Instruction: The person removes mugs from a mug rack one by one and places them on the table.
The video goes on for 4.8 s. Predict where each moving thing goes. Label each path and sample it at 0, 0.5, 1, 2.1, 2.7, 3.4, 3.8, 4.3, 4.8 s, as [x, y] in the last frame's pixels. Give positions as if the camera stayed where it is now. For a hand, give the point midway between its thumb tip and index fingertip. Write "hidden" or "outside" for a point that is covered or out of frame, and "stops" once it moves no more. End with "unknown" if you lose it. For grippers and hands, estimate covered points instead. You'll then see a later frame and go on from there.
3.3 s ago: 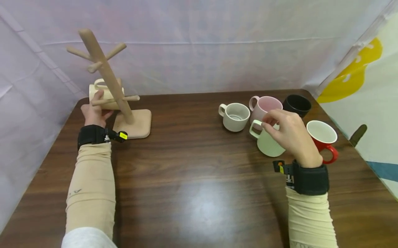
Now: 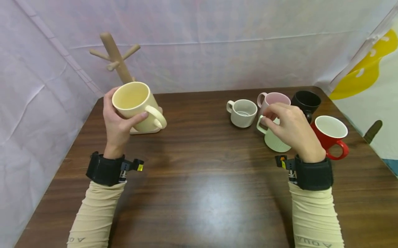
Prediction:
pale yellow mug: [138, 107] [157, 112] [172, 115] [202, 117] [204, 117] [205, 117] stops
left hand: [135, 100] [154, 106] [170, 110] [201, 112] [203, 113] [204, 113] stops
right hand: [261, 119] [260, 119] [240, 126] [225, 129] [221, 132] [223, 134] [221, 138] [224, 135] [223, 134]

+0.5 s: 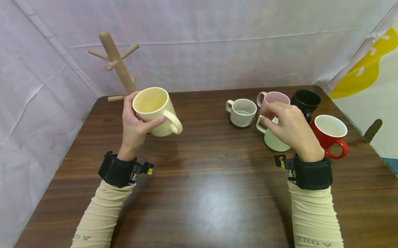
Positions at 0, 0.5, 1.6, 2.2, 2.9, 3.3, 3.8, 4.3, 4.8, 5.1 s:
pale yellow mug: [156, 112] [171, 115] [201, 116] [204, 116] [204, 117] [205, 117] [205, 118] [206, 118] [210, 117] [210, 117]
left hand: [153, 105] [169, 110] [200, 111] [202, 112] [203, 112] [204, 115] [205, 115] [205, 114] [196, 104] [193, 102]
right hand: [259, 118] [239, 126] [224, 129] [220, 132] [222, 133] [220, 137] [223, 134] [223, 134] [230, 126] [233, 125]

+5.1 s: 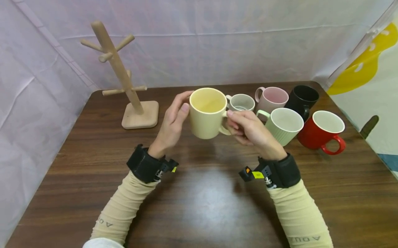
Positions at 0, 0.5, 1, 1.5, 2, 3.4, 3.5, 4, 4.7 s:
pale yellow mug: [208, 113] [214, 110] [217, 113] [235, 111] [234, 121] [235, 124] stops
left hand: [190, 98] [179, 97] [175, 96] [175, 98] [177, 104] stops
right hand: [231, 121] [233, 117] [236, 118] [249, 120] [250, 127] [249, 132] [248, 132] stops

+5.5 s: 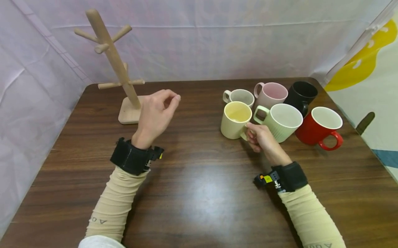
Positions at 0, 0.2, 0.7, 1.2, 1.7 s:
right hand: [247, 131] [247, 127] [259, 110] [240, 101] [227, 107]

